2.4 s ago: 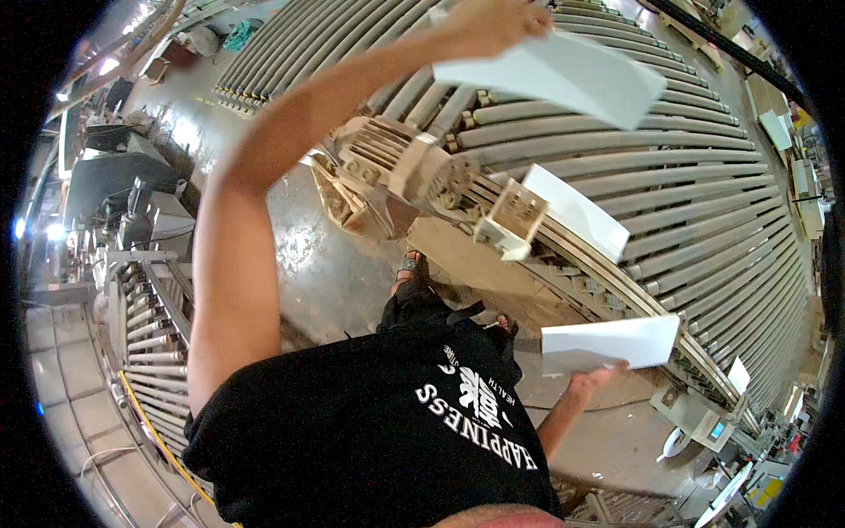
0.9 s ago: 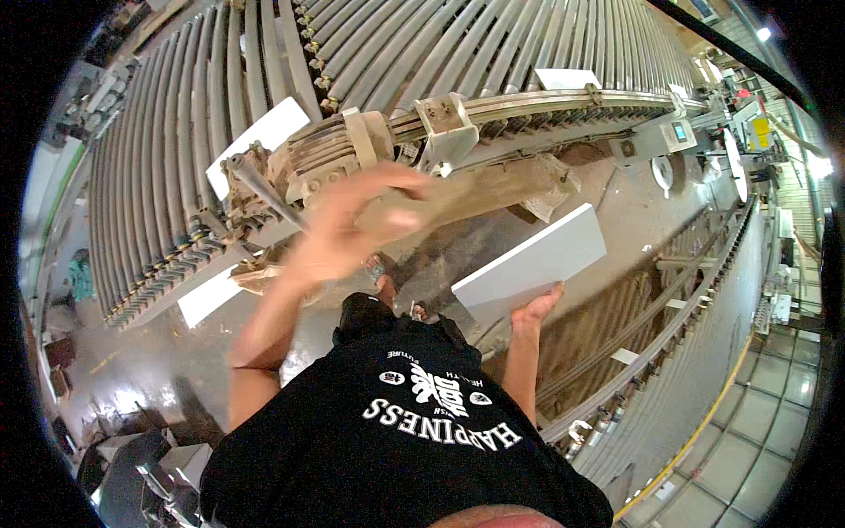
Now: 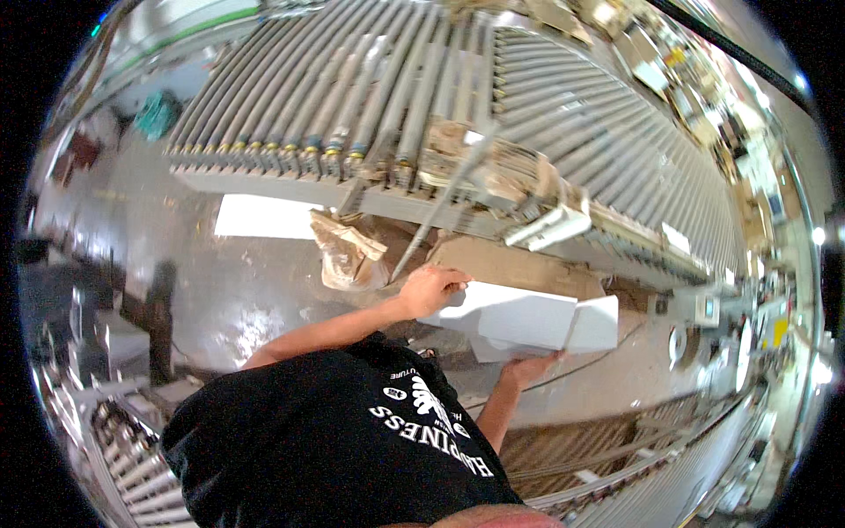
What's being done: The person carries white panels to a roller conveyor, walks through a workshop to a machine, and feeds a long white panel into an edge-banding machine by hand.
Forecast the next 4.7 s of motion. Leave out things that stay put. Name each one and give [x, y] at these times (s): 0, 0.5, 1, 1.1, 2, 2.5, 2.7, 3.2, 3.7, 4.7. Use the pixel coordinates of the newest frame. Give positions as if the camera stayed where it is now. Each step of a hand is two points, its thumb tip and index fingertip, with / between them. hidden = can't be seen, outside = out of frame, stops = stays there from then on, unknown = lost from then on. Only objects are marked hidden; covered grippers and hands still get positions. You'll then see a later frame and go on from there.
small white rectangular panel: [502, 314] [259, 206] [237, 147] [234, 133] [228, 84] [228, 91] stops
small white rectangular panel: [568, 333] [511, 349] [473, 350] [467, 349] [376, 335] [316, 212] [296, 226] [313, 281] [268, 200] [226, 109]
left hand: [457, 287]/[464, 279] [234, 229]/[237, 229] [211, 155]/[212, 159] [210, 134]/[211, 137] [253, 112]/[254, 110] [247, 229]/[268, 179] [243, 174]/[246, 146] [244, 127]/[234, 111] [203, 193]/[234, 155] [213, 133]/[222, 103]
right hand: [561, 349]/[550, 333] [517, 351]/[506, 347] [473, 356]/[464, 358] [462, 353]/[454, 355] [363, 315]/[376, 322] [286, 219]/[295, 225] [276, 223]/[286, 227] [271, 257]/[292, 274] [235, 190]/[247, 198] [239, 206]/[244, 209]

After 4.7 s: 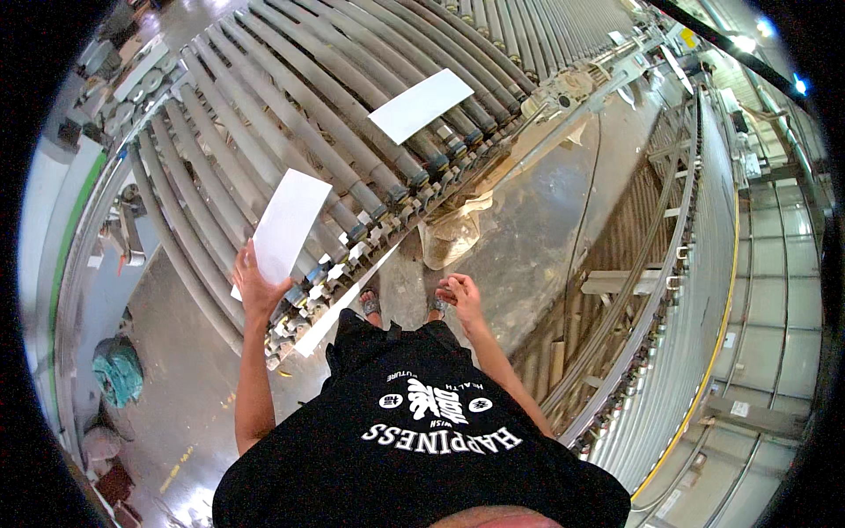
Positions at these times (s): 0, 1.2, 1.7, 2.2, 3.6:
small white rectangular panel: [283, 234] [402, 103] [349, 116] [363, 124] [415, 94]
left hand: [289, 276]/[254, 239] [401, 128]/[387, 92] [343, 146]/[326, 112] [347, 155]/[333, 118] [374, 358]/[365, 351]
right hand: [454, 277]/[448, 275] [461, 410]/[463, 410] [487, 360]/[484, 361] [480, 371]/[481, 370] [497, 283]/[493, 285]

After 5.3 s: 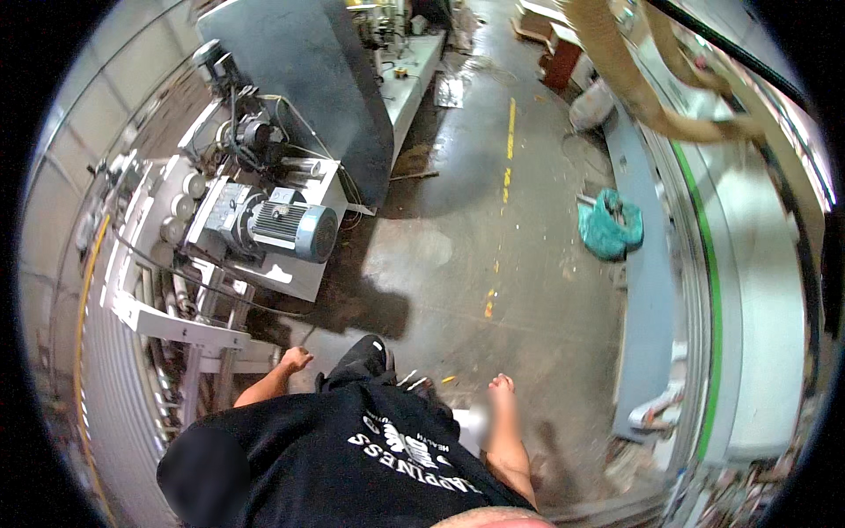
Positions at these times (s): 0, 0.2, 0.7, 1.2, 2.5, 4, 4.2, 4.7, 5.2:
left hand: [329, 353]/[324, 353] [355, 355]/[350, 354] [418, 220]/[414, 226] [465, 143]/[462, 146] [506, 48]/[504, 50] [509, 25]/[507, 27] [509, 19]/[508, 21] [520, 17]/[517, 18] [539, 8]/[537, 9]
right hand: [511, 376]/[511, 377] [531, 297]/[530, 299] [553, 307]/[553, 314] [521, 221]/[520, 226] [530, 103]/[528, 108] [548, 41]/[547, 42] [553, 24]/[552, 26] [557, 38]/[557, 40] [555, 32]/[554, 33]

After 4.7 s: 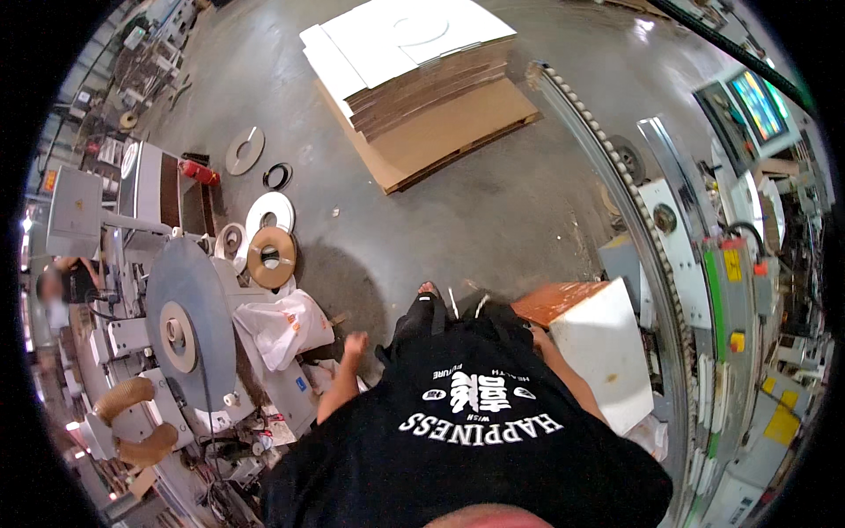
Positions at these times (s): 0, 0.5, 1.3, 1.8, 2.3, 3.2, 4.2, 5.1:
left hand: [377, 333]/[370, 336] [372, 167]/[367, 167] [332, 103]/[320, 116] [335, 139]/[331, 145] [300, 143]/[299, 147] [233, 127]/[236, 128] [231, 108]/[235, 106] [208, 93]/[208, 101]
right hand: [520, 327]/[519, 328] [497, 280]/[493, 284] [501, 194]/[495, 204] [460, 190]/[461, 199] [373, 258]/[373, 262] [327, 161]/[329, 165] [326, 86]/[327, 91] [291, 55]/[295, 58]

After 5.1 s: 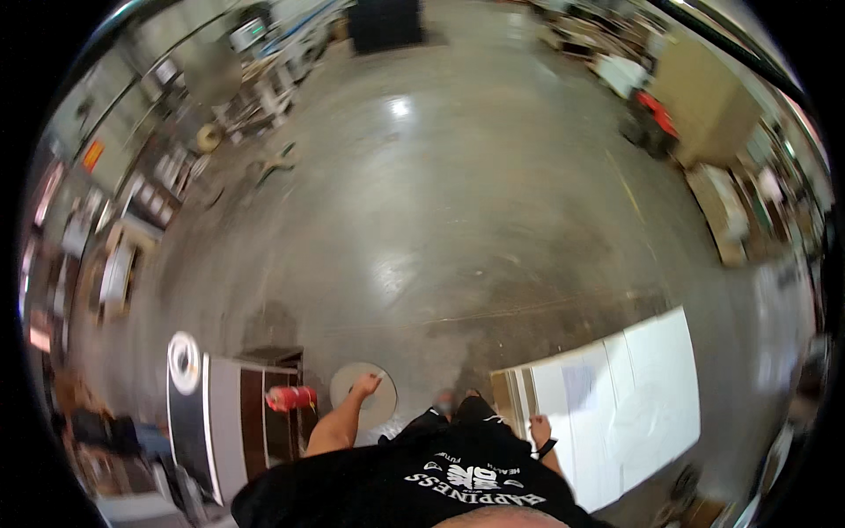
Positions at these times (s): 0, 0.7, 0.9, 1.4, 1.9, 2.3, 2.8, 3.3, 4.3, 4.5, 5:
printed paper sheet: [578, 387] hidden hidden hidden hidden hidden hidden hidden [660, 370] [667, 397] [454, 370]
left hand: [384, 375]/[379, 378] [393, 315]/[389, 321] [397, 314]/[392, 317] [444, 285]/[439, 291] [518, 197]/[515, 201] [577, 261]/[574, 259] [613, 356]/[613, 356] [582, 385]/[598, 383] [668, 382]/[674, 375] [643, 407]/[653, 407] [474, 345]/[464, 356]
right hand: [530, 416]/[531, 417] [533, 313]/[530, 314] [542, 288]/[540, 290] [563, 376]/[565, 378] [541, 389]/[534, 400] [564, 384]/[540, 415] [567, 379]/[541, 410] [562, 380]/[538, 412] [575, 389]/[548, 402] [564, 392]/[541, 406] [433, 353]/[393, 363]

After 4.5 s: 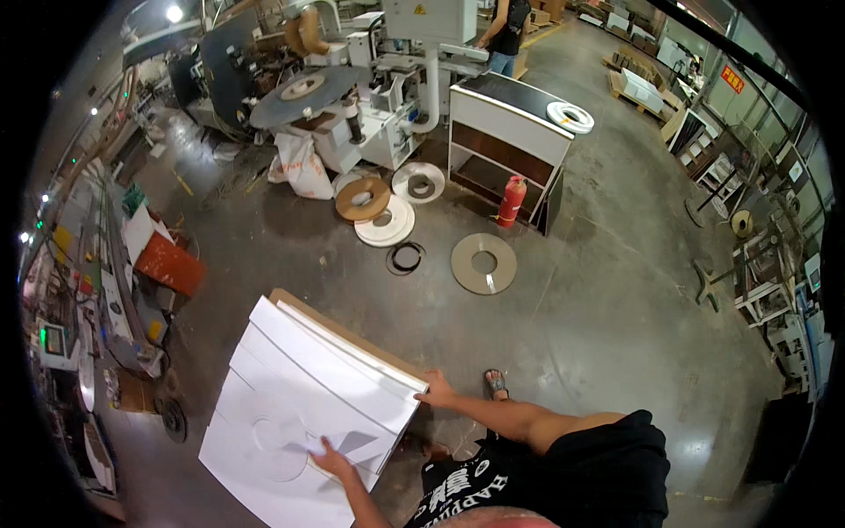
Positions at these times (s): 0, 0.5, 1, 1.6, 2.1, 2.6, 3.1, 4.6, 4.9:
printed paper sheet: [301, 461] [536, 318] [456, 292] [360, 217] [296, 182] [245, 170] [215, 160] [194, 216] [196, 217]
left hand: [321, 438]/[306, 444] [544, 347]/[540, 335] [471, 314]/[470, 306] [368, 235]/[367, 226] [294, 187]/[289, 183] [243, 184]/[242, 193] [205, 171]/[206, 178] [192, 213]/[191, 222] [192, 216]/[197, 222]
right hand: [413, 400]/[420, 375] [549, 321]/[559, 288] [501, 307]/[492, 275] [380, 217]/[367, 210] [303, 173]/[302, 169] [246, 156]/[247, 156] [220, 145]/[223, 144] [181, 220]/[183, 219] [180, 221]/[181, 220]

